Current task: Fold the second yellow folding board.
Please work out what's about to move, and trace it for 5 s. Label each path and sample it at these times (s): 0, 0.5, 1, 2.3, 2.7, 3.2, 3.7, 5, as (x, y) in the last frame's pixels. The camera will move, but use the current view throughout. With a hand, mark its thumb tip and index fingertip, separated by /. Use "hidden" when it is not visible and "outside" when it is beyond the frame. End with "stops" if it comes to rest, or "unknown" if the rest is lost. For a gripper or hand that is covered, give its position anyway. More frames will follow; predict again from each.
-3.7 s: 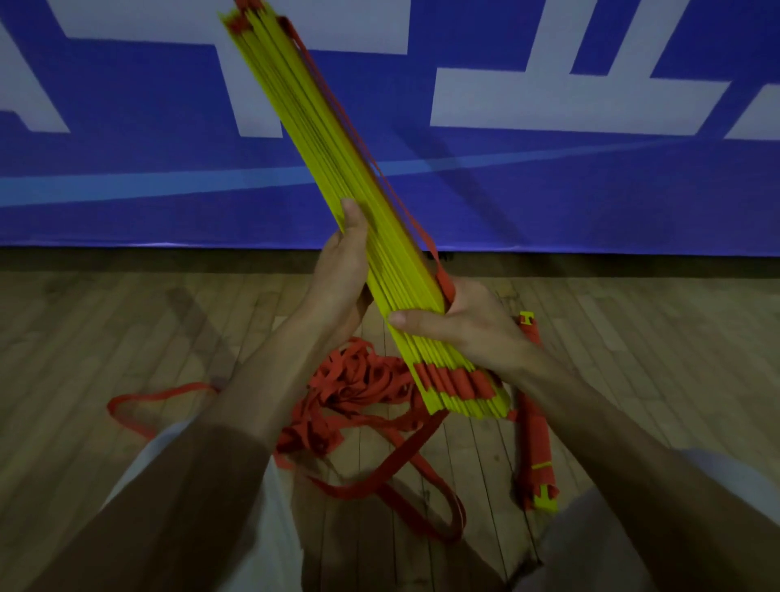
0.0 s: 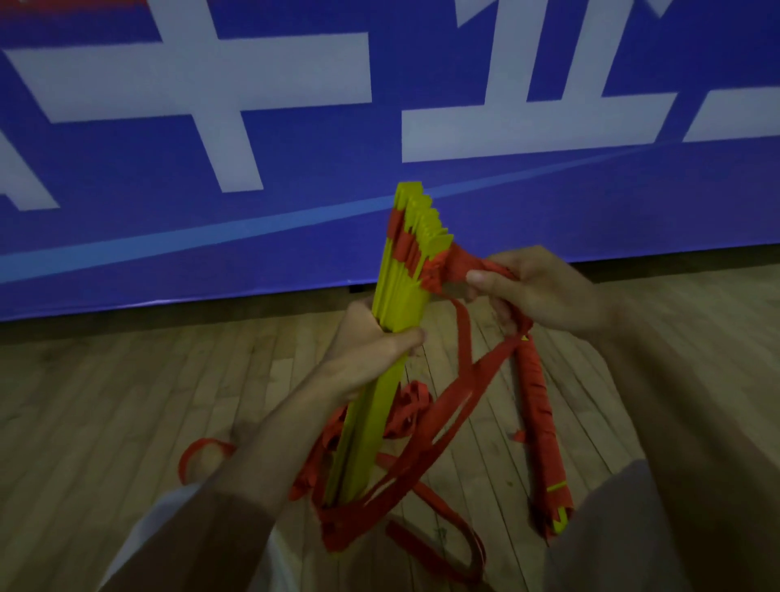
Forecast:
yellow folding slat board: (380, 354) (381, 358) (420, 359) (412, 359) (422, 362) (377, 370) (400, 363) (412, 377)
long red strap: (457, 385) (440, 419) (487, 391) (464, 414) (482, 386) (489, 374) (472, 418) (466, 414)
right hand: (460, 277)/(471, 301) (362, 291)/(424, 319) (411, 274)/(421, 278) (398, 289)/(430, 304) (424, 299)/(424, 285) (464, 284)/(473, 304) (407, 296)/(449, 331) (402, 300)/(446, 339)

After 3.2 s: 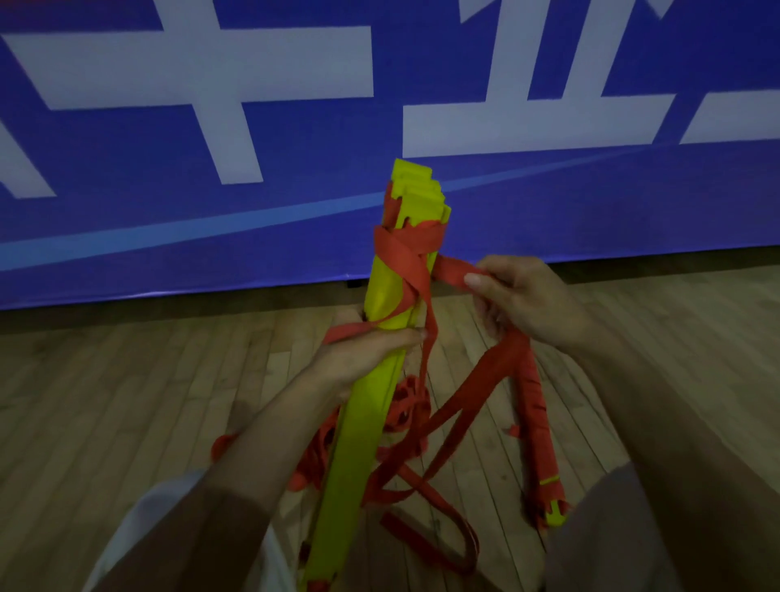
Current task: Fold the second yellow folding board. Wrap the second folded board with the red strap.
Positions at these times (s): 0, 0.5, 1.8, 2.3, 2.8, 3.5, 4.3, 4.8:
yellow folding slat board: (378, 360) (401, 354) (413, 367) (448, 345) (461, 364) (417, 332) (422, 355) (384, 352)
long red strap: (487, 366) (471, 409) (466, 404) (491, 369) (441, 340) (453, 410) (480, 333) (477, 386)
left hand: (429, 336)/(417, 333) (423, 361)/(398, 310) unknown
right hand: (465, 277)/(474, 297) (409, 288)/(449, 323) (404, 291)/(446, 331) (445, 265)/(482, 304) (477, 245)/(480, 287) (409, 270)/(440, 317) (451, 274)/(461, 298) (432, 285)/(430, 320)

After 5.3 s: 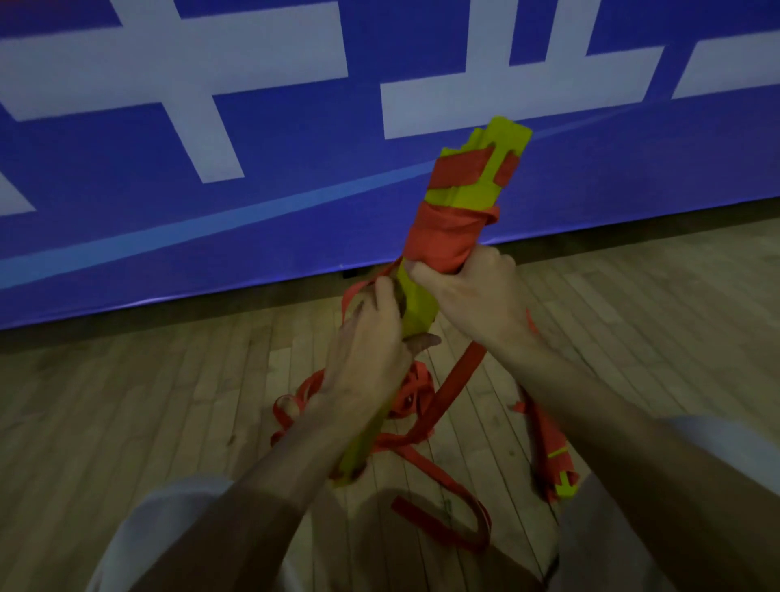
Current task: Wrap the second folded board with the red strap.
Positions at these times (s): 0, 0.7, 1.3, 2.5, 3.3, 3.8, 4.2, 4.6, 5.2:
yellow folding slat board: (414, 299) (430, 297) (366, 321) (421, 339) (403, 340) (435, 309) (446, 311) (391, 339) (419, 340)
long red strap: (457, 372) (464, 352) (480, 338) (474, 367) (469, 378) (479, 350) (488, 333) (479, 332) (469, 350)
left hand: (428, 306)/(397, 276) (460, 352)/(457, 322) (395, 326)/(380, 307) (466, 350)/(443, 306) (412, 358)/(386, 305) (443, 314)/(413, 271) (455, 388)/(469, 365) (420, 344)/(400, 333) (462, 360)/(417, 308)
right hand: (409, 260)/(444, 290) (408, 272)/(421, 265) (485, 279)/(455, 279) (436, 232)/(450, 262) (408, 258)/(427, 301) (462, 217)/(485, 252) (464, 203)/(470, 242) (442, 230)/(429, 277) (437, 248)/(443, 279)

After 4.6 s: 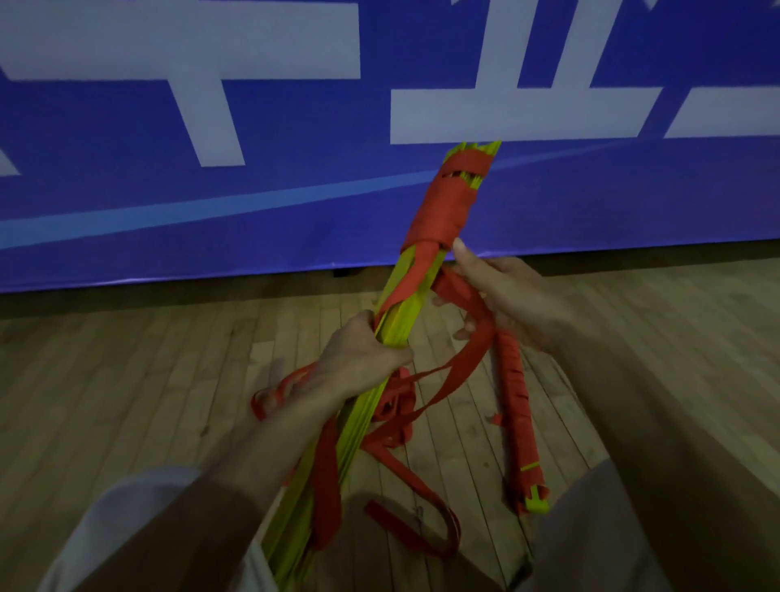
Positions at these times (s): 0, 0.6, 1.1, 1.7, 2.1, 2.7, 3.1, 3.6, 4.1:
yellow folding slat board: (384, 342) (412, 345) (408, 333) (399, 359) (425, 329) (377, 350) (395, 358) (428, 333) (400, 341)
long red strap: (473, 342) (460, 359) (465, 352) (463, 373) (462, 367) (466, 370) (428, 396) (450, 358) (460, 361)
left hand: (413, 349)/(393, 336) (454, 368)/(413, 314) (451, 359)/(437, 348) (421, 385)/(393, 343) (442, 357)/(407, 322) (418, 351)/(390, 325) (408, 370)/(391, 319) (454, 384)/(423, 328) (434, 368)/(400, 337)
right hand: (447, 240)/(428, 284) (439, 256)/(441, 287) (439, 238)/(436, 294) (431, 259)/(419, 325) (435, 263)/(437, 300) (435, 257)/(439, 341) (392, 285)/(409, 329) (443, 251)/(464, 287) (442, 255)/(431, 297)

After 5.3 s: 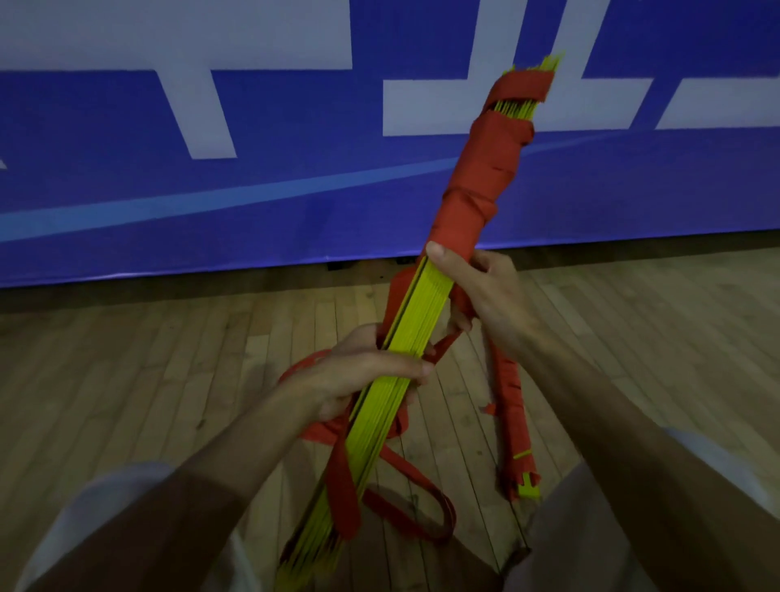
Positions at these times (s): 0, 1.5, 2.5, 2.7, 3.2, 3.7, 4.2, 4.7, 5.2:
yellow folding slat board: (420, 311) (406, 317) (413, 323) (410, 323) (394, 340) (398, 336) (382, 327) (424, 304) (447, 272)
long red strap: (448, 336) (433, 347) (440, 341) (449, 323) (438, 370) (421, 373) (423, 382) (443, 384) (450, 346)
left hand: (434, 375)/(432, 360) (438, 350)/(431, 346) (437, 342)/(438, 361) (440, 355)/(430, 359) (410, 352)/(381, 325) (440, 320)/(410, 324) (415, 348)/(396, 342) (403, 345)/(382, 299) (450, 373)/(440, 344)
right hand: (428, 241)/(436, 280) (440, 234)/(446, 300) (416, 257)/(431, 262) (414, 250)/(424, 265) (404, 275)/(408, 307) (416, 266)/(424, 292) (409, 263)/(427, 325) (411, 262)/(414, 308) (434, 243)/(449, 275)

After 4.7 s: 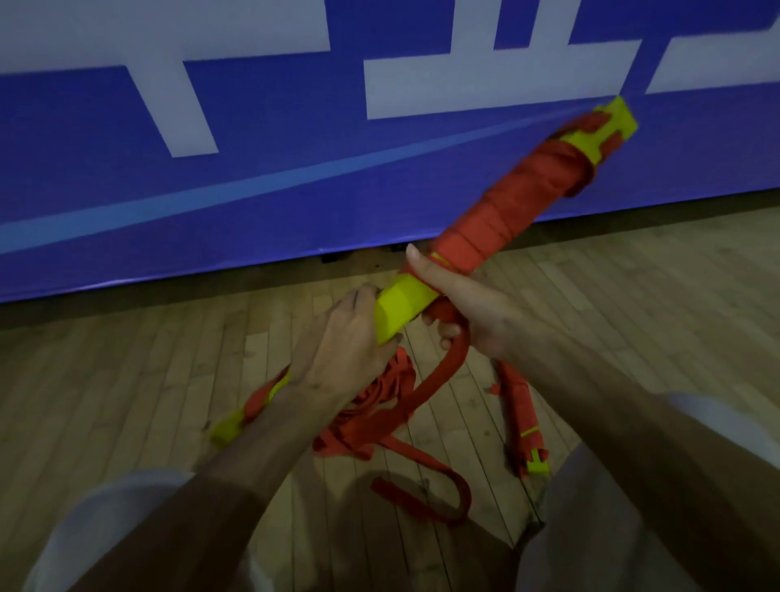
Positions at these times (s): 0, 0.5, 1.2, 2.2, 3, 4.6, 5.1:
yellow folding slat board: (420, 287) (441, 250) (398, 289) (404, 289) (410, 306) (340, 324) (342, 366)
long red strap: (445, 366) (450, 326) (426, 350) (436, 349) (438, 347) (372, 387) (391, 382)
left hand: (402, 330)/(378, 285) (451, 354)/(440, 326) (402, 324)/(371, 291) (423, 339)/(392, 316) (343, 231)/(374, 271) (330, 232)/(333, 208) (319, 269)/(313, 270)
right hand: (404, 243)/(410, 292) (426, 222)/(444, 253) (391, 246)/(401, 282) (392, 249)/(402, 287) (392, 263)/(400, 255) (335, 355)/(344, 357) (334, 357)/(384, 371)

